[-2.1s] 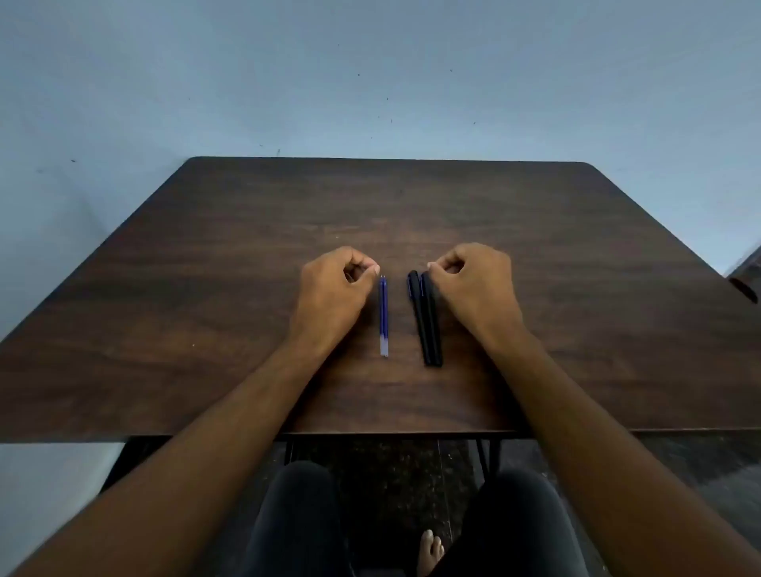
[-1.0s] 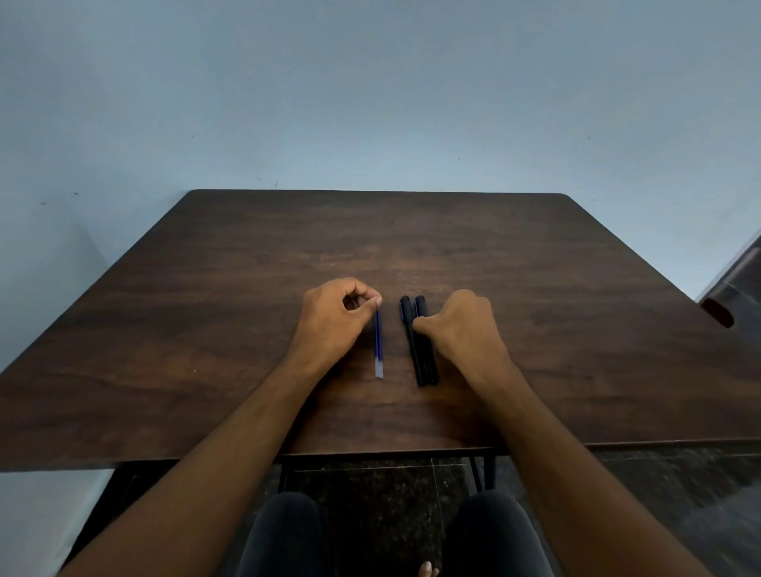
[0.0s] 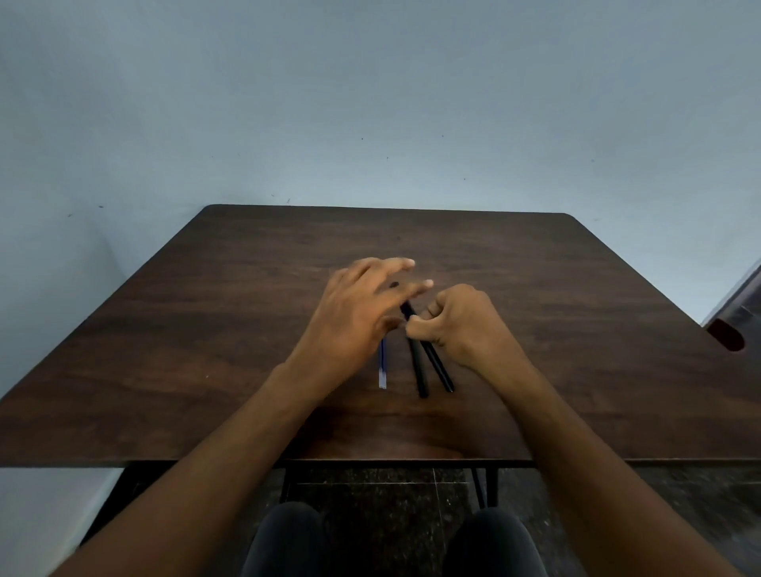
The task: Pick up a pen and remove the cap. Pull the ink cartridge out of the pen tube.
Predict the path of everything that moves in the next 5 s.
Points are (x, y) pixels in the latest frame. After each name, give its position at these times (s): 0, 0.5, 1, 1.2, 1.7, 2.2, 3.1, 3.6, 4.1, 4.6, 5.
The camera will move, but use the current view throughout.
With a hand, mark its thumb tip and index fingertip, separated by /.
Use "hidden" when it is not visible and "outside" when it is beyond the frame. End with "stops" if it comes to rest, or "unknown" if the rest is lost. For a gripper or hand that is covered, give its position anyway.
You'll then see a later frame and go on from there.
black pen barrel: (436, 363) (422, 316) (474, 299) (460, 316) (442, 325) (430, 333) (406, 321) (408, 313) (405, 313) (403, 309) (405, 307)
black pen cap: (407, 309) (381, 309) (348, 293) (346, 326) (345, 335) stops
black and blue pen tip section: hidden hidden (429, 285) (415, 299) (397, 308) (386, 316) (365, 295) (366, 289) (362, 288) (362, 285) (364, 281)
left hand: (398, 321)/(422, 281) (387, 311)/(375, 312) (342, 306)/(349, 293) (345, 329)/(350, 321) (340, 339)/(347, 323) (341, 326)/(357, 304) (372, 289)/(368, 301) (375, 284)/(370, 289) (372, 287)/(371, 289) (372, 288)/(375, 279) (367, 279)/(374, 269)
right hand: (409, 325)/(425, 334) (392, 316)/(386, 325) (449, 298)/(440, 301) (437, 313)/(439, 334) (423, 323)/(412, 313) (412, 330)/(400, 335) (386, 314)/(382, 328) (387, 307)/(379, 307) (385, 307)/(378, 307) (384, 304)/(375, 297) (386, 300)/(377, 296)

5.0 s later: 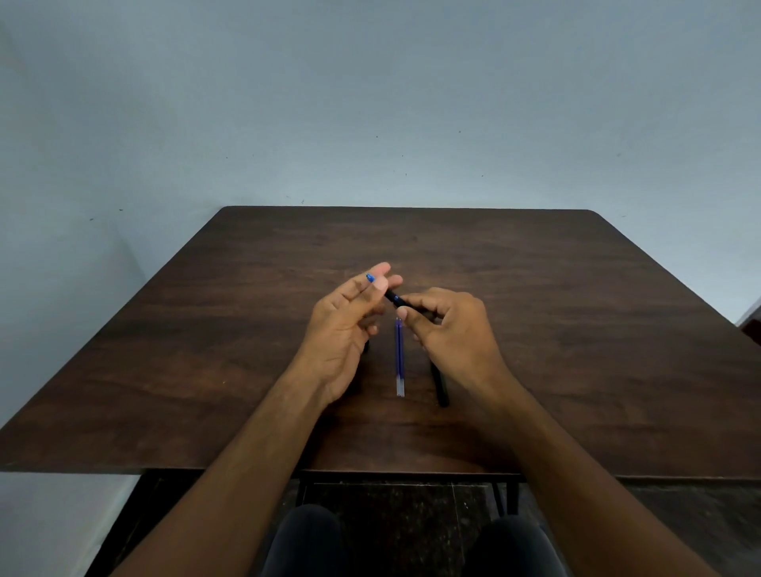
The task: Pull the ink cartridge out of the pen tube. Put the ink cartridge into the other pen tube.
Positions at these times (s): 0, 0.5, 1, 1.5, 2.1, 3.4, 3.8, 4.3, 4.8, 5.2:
black and blue pen tip section: (380, 287) (382, 288) (381, 289) (386, 283) (371, 277) (349, 371) stops
blue ink cartridge: hidden hidden hidden hidden (395, 301) (391, 303) (389, 305) (384, 304) (373, 300) (348, 287)
left hand: (383, 284)/(390, 273) (388, 285)/(386, 281) (390, 284)/(383, 291) (392, 283)/(388, 278) (373, 274)/(371, 274) (363, 346)/(333, 360) (363, 326)/(337, 350) (388, 307)/(390, 308) (356, 286)/(363, 288) (329, 272)/(337, 276)
right hand: (403, 306)/(394, 302) (403, 307)/(396, 296) (402, 311)/(397, 299) (399, 302)/(398, 287) (406, 310)/(402, 307) (406, 311)/(401, 313) (403, 313)/(398, 314) (398, 313)/(392, 313) (390, 324)/(393, 307) (388, 327)/(387, 312)

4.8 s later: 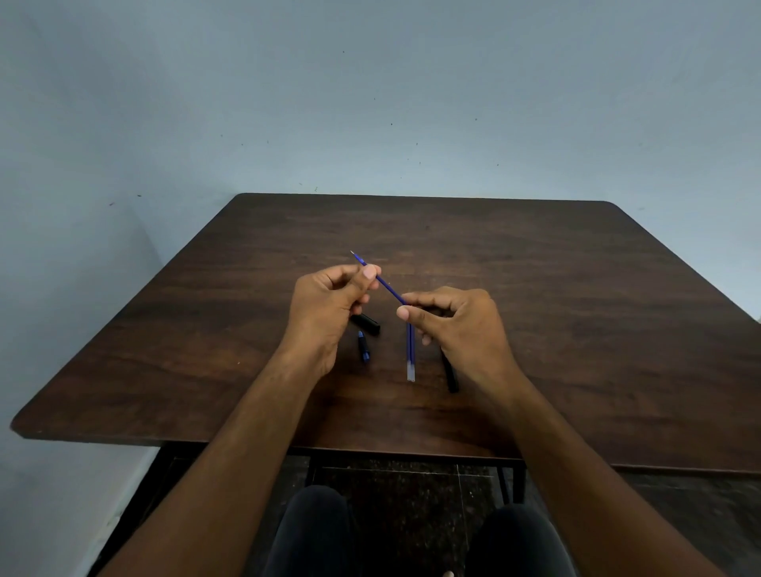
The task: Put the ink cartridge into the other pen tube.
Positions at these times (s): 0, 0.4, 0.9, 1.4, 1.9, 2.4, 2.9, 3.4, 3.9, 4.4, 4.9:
black pen barrel: (439, 312) (436, 311) (440, 310) (438, 309) (439, 309) (438, 347) (430, 333) (423, 324) (417, 323) (429, 324) (415, 317)
blue ink cartridge: (386, 285) (362, 272) (372, 270) (370, 268) (372, 268) (377, 269) (395, 234) (422, 224) (420, 222) (470, 236) (535, 324)
left hand: (370, 271)/(377, 273) (343, 256)/(351, 260) (353, 254)/(360, 257) (352, 253)/(359, 256) (354, 253)/(359, 254) (361, 251)/(363, 254) (407, 299)/(402, 289) (429, 318)/(423, 318) (427, 318)/(416, 317) (441, 321)/(428, 322) (428, 313)/(416, 312)
right hand: (403, 310)/(405, 293) (400, 312)/(400, 298) (406, 310)/(407, 297) (404, 311)/(403, 300) (403, 311)/(403, 298) (402, 308)/(403, 302) (410, 282)/(410, 279) (422, 274)/(421, 273) (422, 273)/(419, 275) (480, 277)/(483, 278) (548, 345)/(548, 361)

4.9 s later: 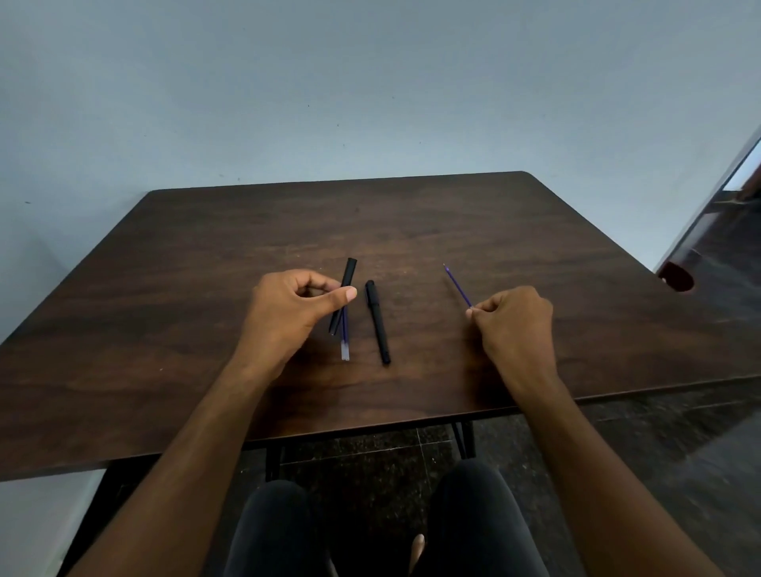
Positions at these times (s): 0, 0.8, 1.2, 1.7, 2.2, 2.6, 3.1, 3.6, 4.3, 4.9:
black pen barrel: (341, 296) (337, 297) (336, 298) (321, 297) (307, 305) stops
blue ink cartridge: (459, 289) (481, 302) (479, 303) (473, 301) (454, 305) stops
blue ink cartridge: (347, 331) (347, 331) (347, 331) (347, 331) (347, 331) (347, 331) (333, 326) (335, 329) (340, 332) (337, 264)
left hand: (353, 290)/(342, 291) (347, 290)/(337, 292) (348, 291)/(336, 293) (333, 289)/(321, 291) (311, 294)/(304, 302) (309, 299)/(304, 304) (311, 302)/(305, 305) (313, 307)/(305, 309) (313, 309)/(310, 305) (318, 313)/(309, 303)
right hand: (471, 307)/(471, 321) (484, 320)/(492, 327) (483, 323)/(496, 331) (474, 302)/(479, 318) (360, 295)/(371, 299) (339, 303)/(355, 301) (341, 303)/(359, 295) (348, 299)/(357, 295) (338, 306)/(352, 295) (361, 247)/(367, 256)

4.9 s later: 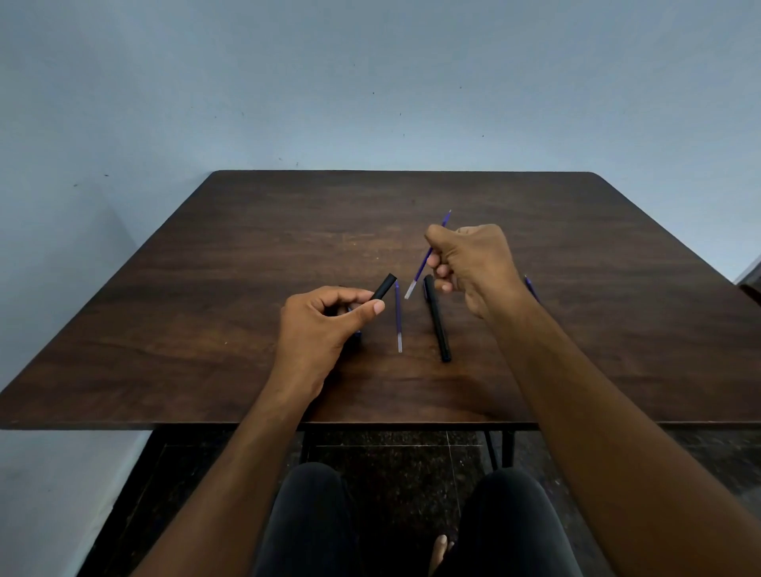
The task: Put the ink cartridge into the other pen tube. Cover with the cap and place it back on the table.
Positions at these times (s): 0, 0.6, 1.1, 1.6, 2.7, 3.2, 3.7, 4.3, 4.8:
black pen barrel: (372, 300) (375, 306) (372, 302) (371, 301) (336, 287) (305, 288) (308, 294) (314, 301) (313, 302)
black and blue pen tip section: (356, 328) (356, 328) (356, 328) (356, 328) (356, 328) (356, 328) (362, 314) (401, 260) (396, 268)
blue ink cartridge: (428, 255) (433, 248) (405, 266) (403, 269) (379, 264) (345, 263) (348, 275) (359, 285) (357, 286)
left hand: (381, 303)/(372, 292) (385, 313)/(375, 299) (381, 308)/(372, 296) (382, 306)/(371, 294) (351, 288)/(349, 269) (322, 287)/(323, 268) (327, 295)/(325, 279) (335, 305)/(331, 285) (335, 304)/(330, 286)
right hand: (428, 240)/(434, 250) (436, 242)/(435, 250) (404, 271)/(409, 281) (407, 261)/(411, 273) (380, 262)/(383, 270) (353, 307)/(370, 318) (357, 308)/(369, 320) (394, 264)/(387, 269) (389, 275)/(382, 278)

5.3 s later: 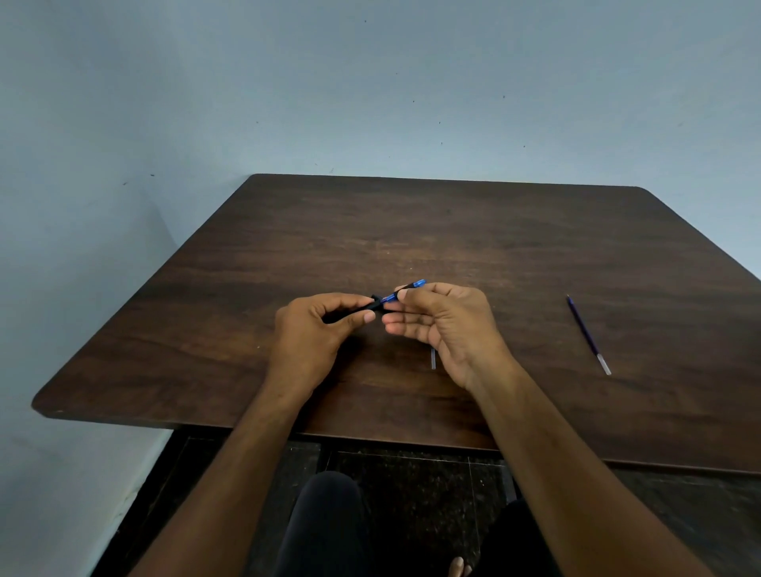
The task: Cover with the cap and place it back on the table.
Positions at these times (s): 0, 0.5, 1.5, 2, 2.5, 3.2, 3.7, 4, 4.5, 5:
right hand: (400, 297)/(396, 300) (393, 299)/(390, 304) (400, 302)/(400, 293) (390, 298)/(402, 284) (395, 286)/(404, 302) (402, 283)/(409, 289) (404, 286)/(410, 303) (405, 304)/(405, 286) (397, 292)/(406, 286) (394, 293)/(403, 301)

